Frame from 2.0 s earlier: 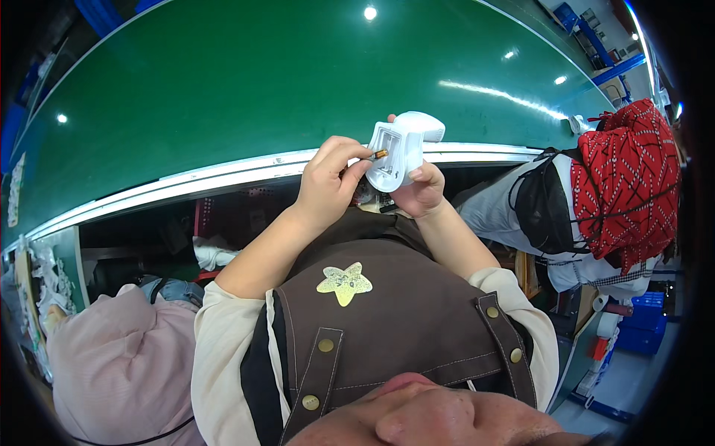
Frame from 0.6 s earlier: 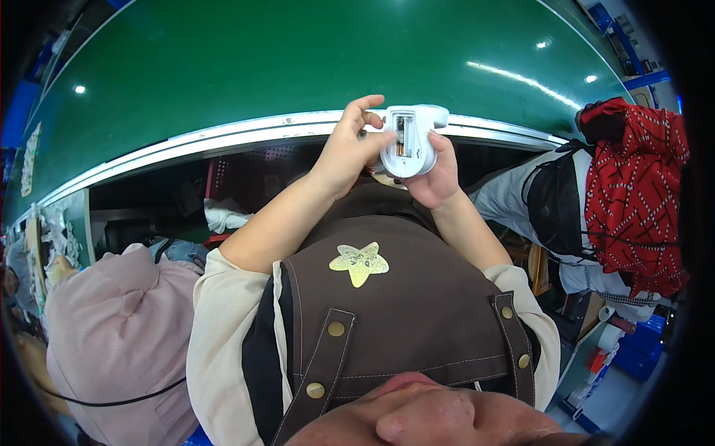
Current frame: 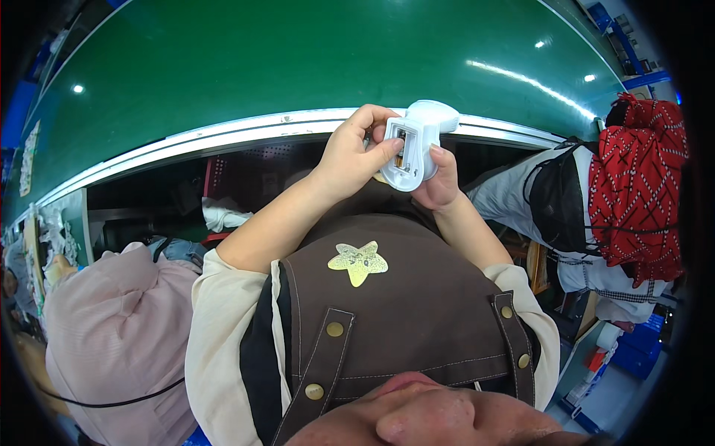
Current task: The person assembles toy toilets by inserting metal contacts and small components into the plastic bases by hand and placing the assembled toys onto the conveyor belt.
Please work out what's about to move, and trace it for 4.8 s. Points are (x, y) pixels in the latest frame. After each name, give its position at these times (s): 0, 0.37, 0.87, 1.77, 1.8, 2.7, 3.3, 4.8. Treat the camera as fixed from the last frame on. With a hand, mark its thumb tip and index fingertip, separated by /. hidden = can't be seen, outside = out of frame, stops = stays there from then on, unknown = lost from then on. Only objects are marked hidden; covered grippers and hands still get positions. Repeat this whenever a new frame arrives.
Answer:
white plastic toy toilet: (413, 145) (395, 145) (424, 132) (449, 125) (449, 125) (410, 121) (420, 125) (411, 112)
black and copper battery: (400, 151) (383, 145) hidden hidden hidden hidden hidden hidden
black and copper battery: hidden (332, 133) (394, 126) (430, 120) (430, 120) hidden hidden hidden
left hand: (402, 145)/(399, 120) (329, 112)/(346, 99) (400, 137)/(411, 95) (431, 132)/(443, 124) (432, 131)/(442, 120) (383, 119)/(390, 103) (392, 135)/(402, 120) (404, 142)/(392, 100)
right hand: (437, 146)/(393, 124) (417, 141)/(384, 127) (444, 127)/(406, 114) (464, 124)/(430, 111) (464, 125)/(430, 111) (413, 131)/(392, 112) (422, 135)/(400, 109) (406, 122)/(435, 98)

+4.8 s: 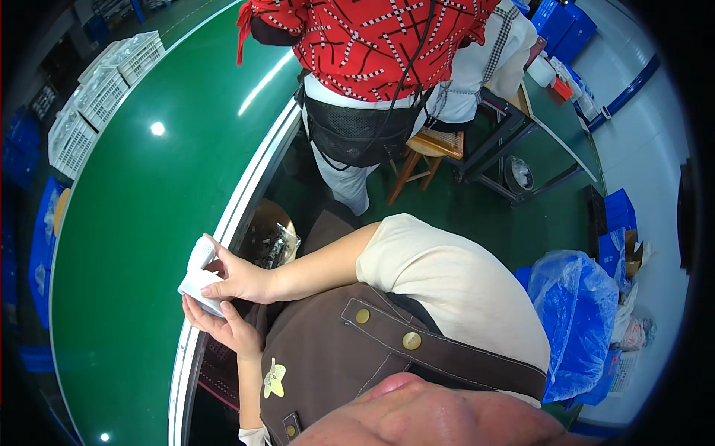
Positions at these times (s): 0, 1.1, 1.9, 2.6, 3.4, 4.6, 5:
white plastic toy toilet: (201, 280) (131, 269) (113, 213) (154, 201) (158, 195) (139, 213) hidden
left hand: (220, 304)/(185, 294) (165, 299)/(143, 296) (159, 270)/(141, 258) (167, 220)/(162, 207) (179, 219)/(173, 210) (166, 274)/(175, 275) (159, 284)/(166, 286)
right hand: (205, 293)/(204, 237) (158, 256)/(145, 198) (135, 194)/(130, 166) (179, 175)/(173, 169) (180, 174)/(174, 169) (183, 265)/(180, 264) (172, 269)/(169, 271)

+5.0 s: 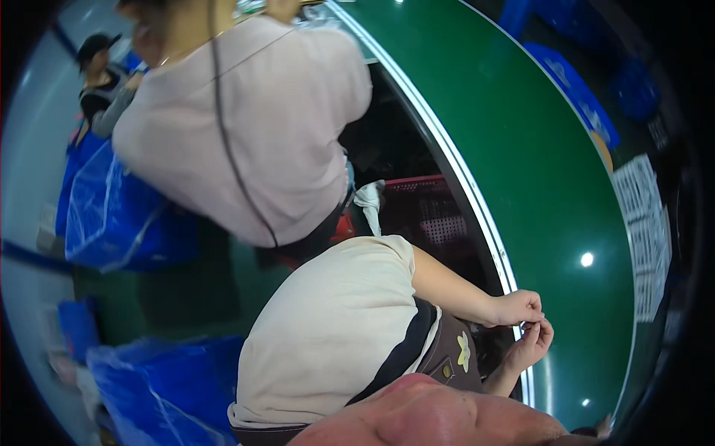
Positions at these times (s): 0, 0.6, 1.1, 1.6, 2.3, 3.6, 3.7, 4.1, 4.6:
clear plastic bag of small metal parts: hidden hidden hidden hidden hidden (486, 304) (485, 304) (485, 322) (489, 328)
left hand: (542, 316)/(535, 317) (547, 298)/(540, 299) (540, 320)/(533, 313) (539, 324)/(534, 316) (515, 314)/(512, 314) (493, 294)/(494, 295) (492, 292)/(492, 294) (497, 314)/(499, 318) (496, 311)/(501, 312)
right hand: (537, 325)/(538, 322) (543, 307)/(541, 301) (539, 321)/(537, 319) (534, 328)/(537, 323) (519, 372)/(521, 366) (480, 353)/(489, 351) (485, 349)/(493, 348) (495, 335)/(488, 330) (499, 344)/(512, 332)

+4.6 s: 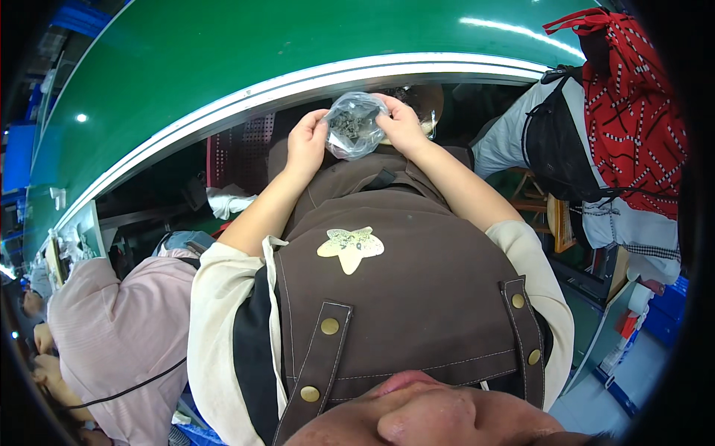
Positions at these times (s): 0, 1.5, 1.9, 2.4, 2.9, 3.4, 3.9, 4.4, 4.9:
clear plastic bag of small metal parts: (355, 125) (347, 108) stops
left hand: (324, 122)/(330, 113) (343, 91)/(339, 95) (340, 116)/(328, 113) (391, 140)/(387, 130) (379, 144)/(374, 141) (362, 143)/(357, 140) (374, 135)/(369, 134) (396, 136)/(393, 131) (391, 120)/(385, 120)
right hand: (377, 117)/(368, 96) (412, 123)/(413, 109) (399, 122)/(402, 108) (401, 121)/(402, 108) (404, 103)/(401, 94) (400, 124)/(396, 114) (414, 114)/(412, 112) (423, 102)/(422, 94) (428, 120)/(436, 117)

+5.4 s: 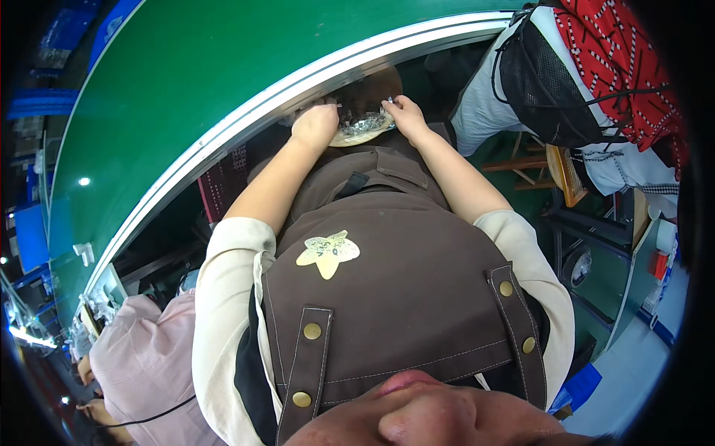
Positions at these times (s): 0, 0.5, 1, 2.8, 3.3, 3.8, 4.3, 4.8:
left hand: (336, 115)/(332, 115) (341, 114)/(336, 112) (360, 100)/(353, 97) (341, 120)/(341, 114) (335, 122)/(338, 113) (358, 116)/(363, 109) (346, 122)/(352, 114) (353, 122)/(356, 113)
right hand: (383, 103)/(388, 108) (384, 100)/(388, 108) (392, 93)/(397, 103) (394, 89)/(393, 96) (394, 90)/(394, 96) (394, 90)/(394, 96) (387, 98)/(395, 100) (387, 103)/(396, 96)

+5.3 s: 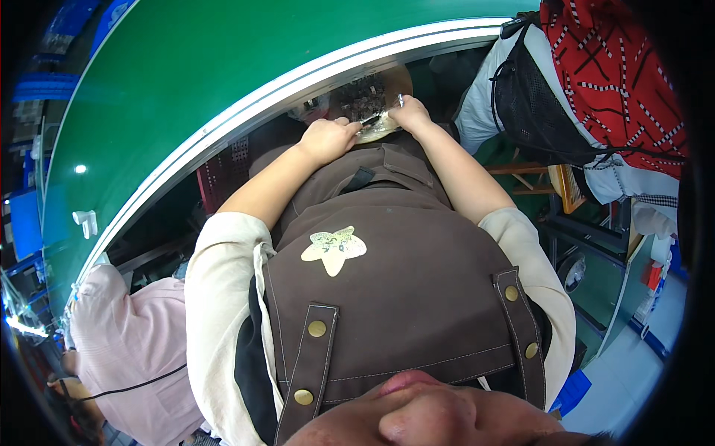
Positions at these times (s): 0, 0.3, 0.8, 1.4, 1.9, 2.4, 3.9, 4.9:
small black bar: (369, 123) (369, 124) (370, 121) (373, 123) (376, 123) (363, 122) (320, 141) (330, 141)
left hand: (356, 137)/(357, 128) (354, 138)/(355, 130) (356, 138)/(358, 128) (362, 133)/(357, 130) (367, 137)/(366, 129) (350, 139)/(351, 131) (312, 149)/(314, 143) (318, 153)/(318, 144)
right hand: (392, 114)/(398, 107) (386, 112)/(397, 105) (391, 115)/(400, 104) (393, 114)/(398, 107) (395, 109)/(401, 107) (385, 110)/(393, 108) (349, 135)/(353, 134) (361, 129)/(361, 125)

